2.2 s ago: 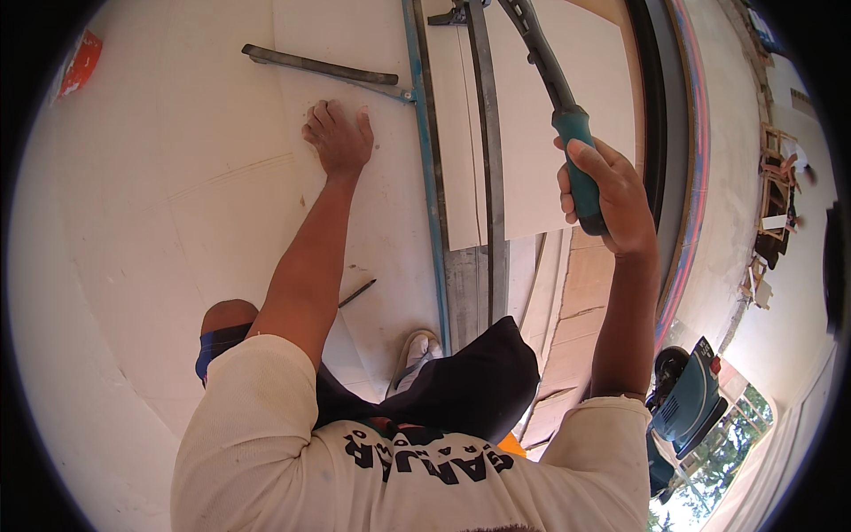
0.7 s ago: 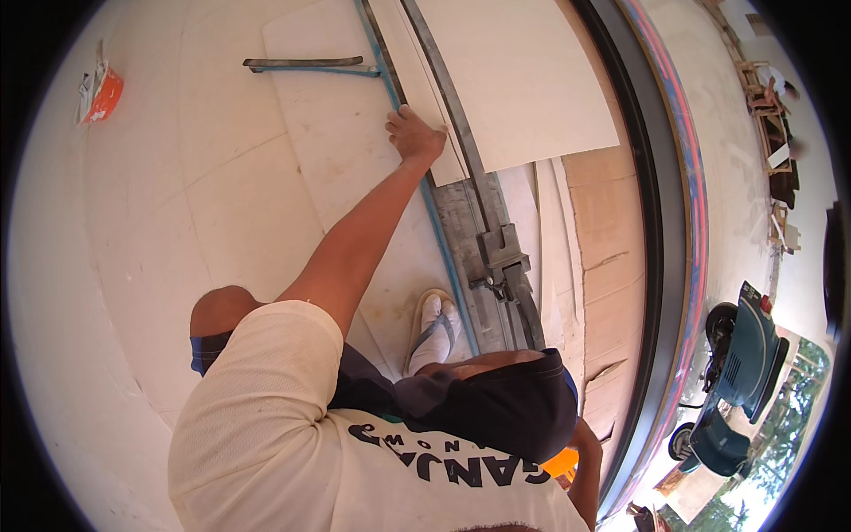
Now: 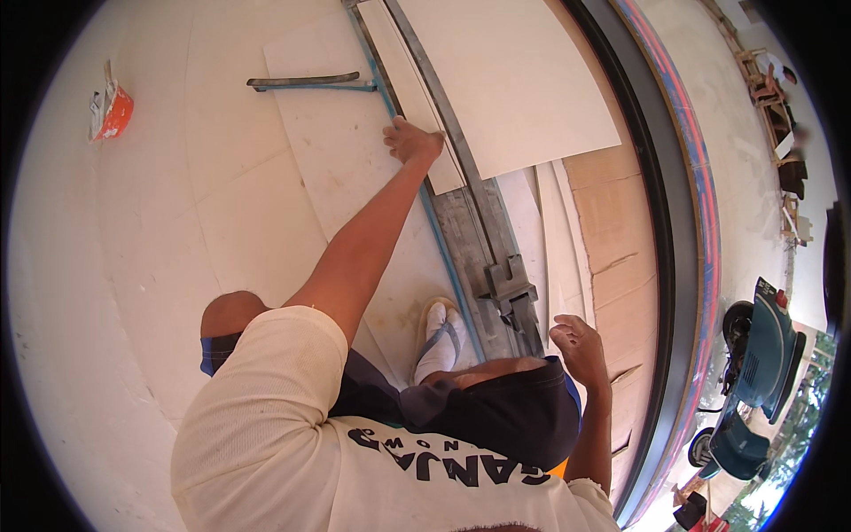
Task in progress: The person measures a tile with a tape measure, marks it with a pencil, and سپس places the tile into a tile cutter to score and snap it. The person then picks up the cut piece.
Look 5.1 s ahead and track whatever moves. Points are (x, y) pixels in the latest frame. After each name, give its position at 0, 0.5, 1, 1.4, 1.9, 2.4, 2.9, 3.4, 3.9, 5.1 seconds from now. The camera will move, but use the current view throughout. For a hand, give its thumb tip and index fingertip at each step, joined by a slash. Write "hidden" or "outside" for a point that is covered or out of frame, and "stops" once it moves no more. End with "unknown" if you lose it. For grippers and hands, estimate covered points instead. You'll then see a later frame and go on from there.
narrow cream tile strip: (412, 90) (409, 90) (405, 90) (407, 90) (401, 97) (368, 107) (278, 143) (253, 165) (256, 170) (272, 163)
left hand: (438, 137)/(399, 125) (437, 137)/(398, 123) (438, 136)/(400, 124) (436, 135)/(396, 124) (428, 137)/(388, 129) (394, 145)/(362, 141) (313, 164)/(280, 171) (293, 179)/(266, 190) (293, 185)/(265, 194) (299, 183)/(269, 180)
right hand: (555, 333)/(558, 321) (537, 310)/(539, 301) (521, 289)/(522, 279) (512, 279)/(512, 269) (496, 276)/(496, 266) (473, 267)/(472, 255) (444, 259)/(443, 246) (437, 258)/(436, 247) (418, 267)/(418, 255) (460, 216)/(462, 202)

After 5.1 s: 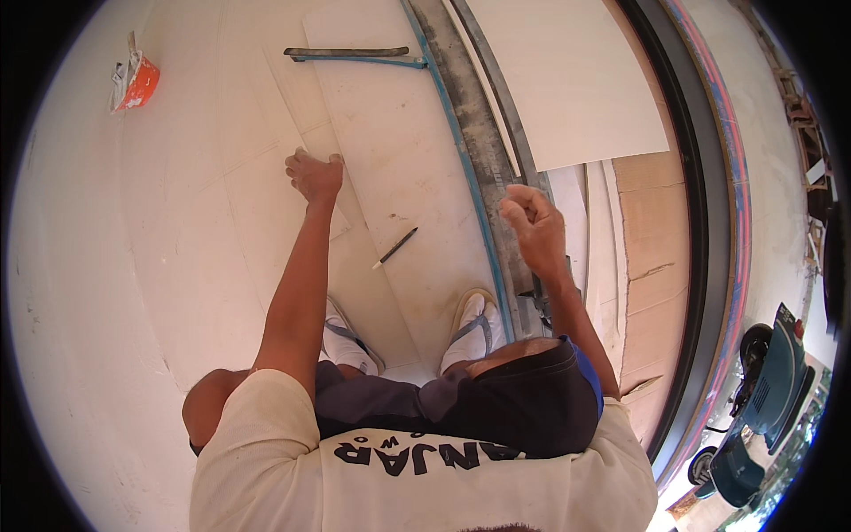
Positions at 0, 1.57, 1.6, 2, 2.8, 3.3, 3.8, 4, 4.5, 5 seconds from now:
large cream tile: (569, 73) (549, 82) (548, 83) (532, 96) (495, 119) (451, 132) (409, 159) (396, 169) (389, 169) (373, 162)
narrow cream tile strip: (311, 137) (289, 136) stops
left hand: (337, 159)/(304, 155) (479, 103)/(486, 106) (477, 104)/(483, 107) (458, 121)/(464, 123) (400, 160)/(406, 161) (335, 170)/(343, 191) (296, 204)/(303, 229) (286, 215)/(292, 241) (282, 216)/(288, 242) (254, 201)/(268, 226)
right hand: (511, 209)/(513, 194) (588, 177)/(578, 174) (587, 179)/(576, 175) (574, 193)/(563, 190) (571, 216)/(569, 228) (579, 143)/(573, 145) (468, 132)/(483, 120) (471, 127)/(504, 114) (510, 126)/(534, 131) (505, 128)/(528, 139)

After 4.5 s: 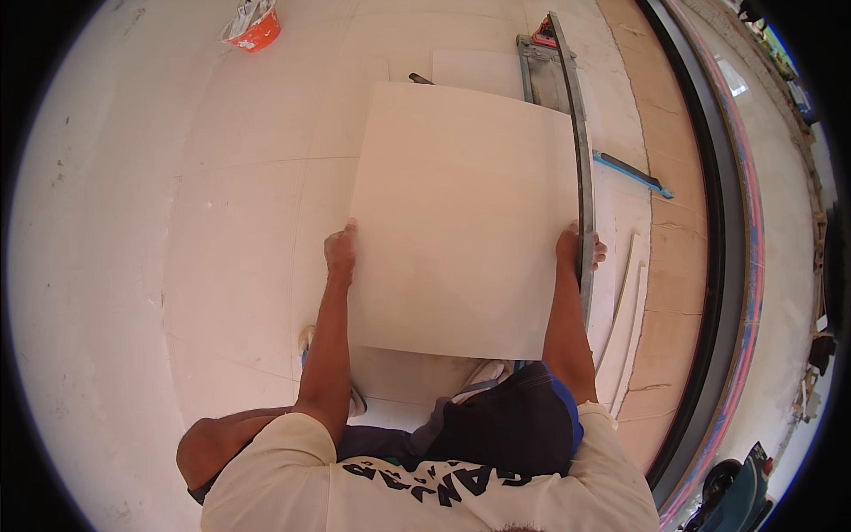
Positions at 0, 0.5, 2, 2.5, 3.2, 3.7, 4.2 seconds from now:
large cream tile: (465, 222) (456, 210) (342, 239) (295, 247) (285, 247) (292, 249) (292, 247)
left hand: (351, 221)/(347, 247) (336, 195)/(337, 224) (232, 258)/(228, 282) (215, 284)/(213, 303) (210, 284)/(208, 303) (216, 281)/(218, 301) (236, 284)/(216, 284)
right hand: (573, 223)/(592, 234) (570, 223)/(584, 240) (489, 209)/(486, 221) (413, 206)/(415, 207) (376, 207)/(380, 213) stops

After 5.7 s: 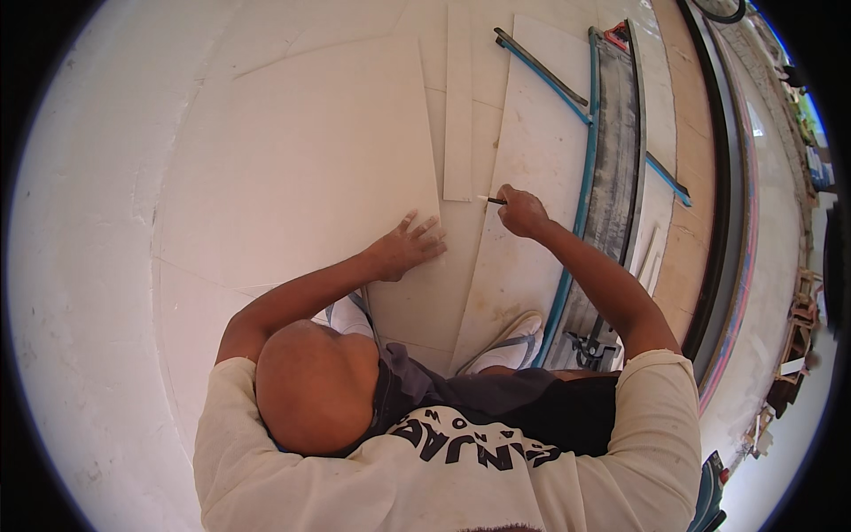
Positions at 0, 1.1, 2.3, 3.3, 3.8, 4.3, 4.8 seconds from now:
narrow cream tile strip: (459, 104) (459, 104) (459, 104) (459, 104) (459, 104) (459, 104) (460, 122)
black pencil with white tip: (497, 201) (437, 184) (432, 178) (432, 176) (609, 199) (491, 440) hidden
left hand: (405, 262)/(442, 247) (397, 249)/(439, 227) (412, 249)/(435, 228) (417, 222)/(429, 217) (391, 176)/(403, 166) (448, 105)/(430, 82) (454, 110)/(416, 90)
right hand: (505, 209)/(505, 201) (440, 189)/(439, 185) (433, 188)/(431, 184) (433, 183)/(430, 180) (591, 221)/(580, 212) (489, 438)/(490, 439) (476, 392)/(493, 413)

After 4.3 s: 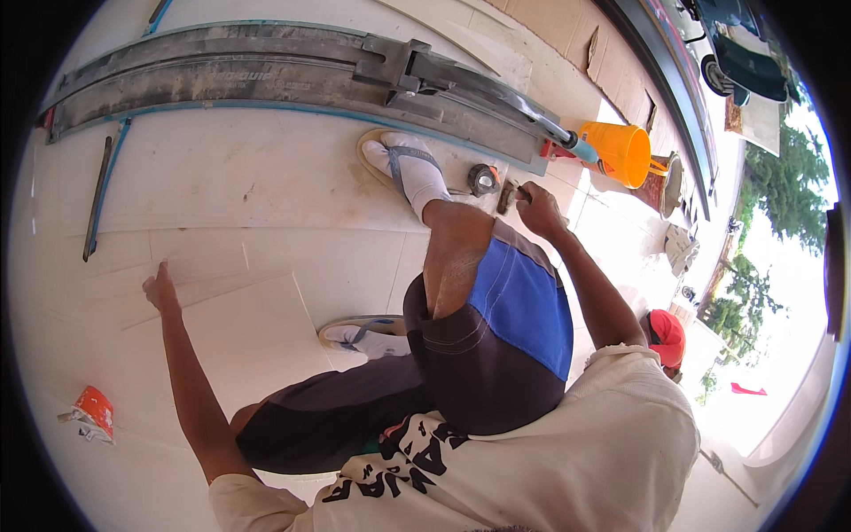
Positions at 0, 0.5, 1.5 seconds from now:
narrow cream tile strip: (179, 283) (175, 267) (185, 310)
round black tape measure: (483, 180) (482, 177) (541, 198)
left hand: (166, 259)/(153, 279) (168, 250)/(164, 291) (180, 276)/(184, 304)
right hand: (517, 199)/(520, 193) (463, 192)/(494, 168) (521, 204)/(558, 192)

